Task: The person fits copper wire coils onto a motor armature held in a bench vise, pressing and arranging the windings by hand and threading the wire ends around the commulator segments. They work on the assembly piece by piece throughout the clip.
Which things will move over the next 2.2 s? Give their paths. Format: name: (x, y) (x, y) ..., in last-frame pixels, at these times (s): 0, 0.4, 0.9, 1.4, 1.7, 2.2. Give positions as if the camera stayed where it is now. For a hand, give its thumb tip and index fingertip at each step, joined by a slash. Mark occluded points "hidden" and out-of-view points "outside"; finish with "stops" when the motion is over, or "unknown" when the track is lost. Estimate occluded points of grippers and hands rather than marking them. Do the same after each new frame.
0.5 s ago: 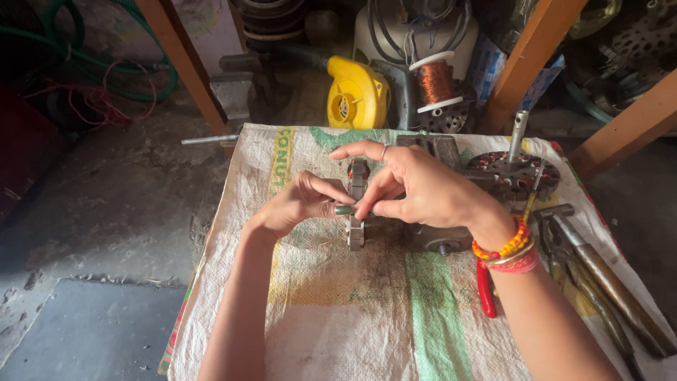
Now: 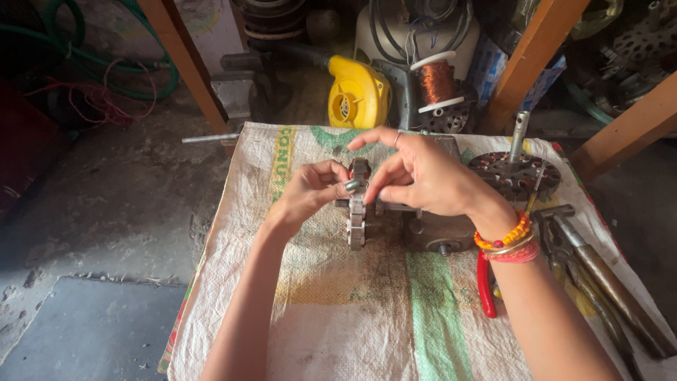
thin copper wire strand: (358, 190) (358, 187) (352, 197) (333, 169) stops
left hand: (351, 189)/(346, 185) (354, 188)/(349, 185) (332, 217)/(342, 214) (305, 157)/(291, 184) (312, 165)/(292, 185) (310, 170)/(290, 185)
right hand: (382, 198)/(350, 150) (385, 191)/(360, 150) (386, 193)/(368, 155) (384, 184)/(373, 148) (383, 184)/(373, 147) (382, 181)/(380, 139)

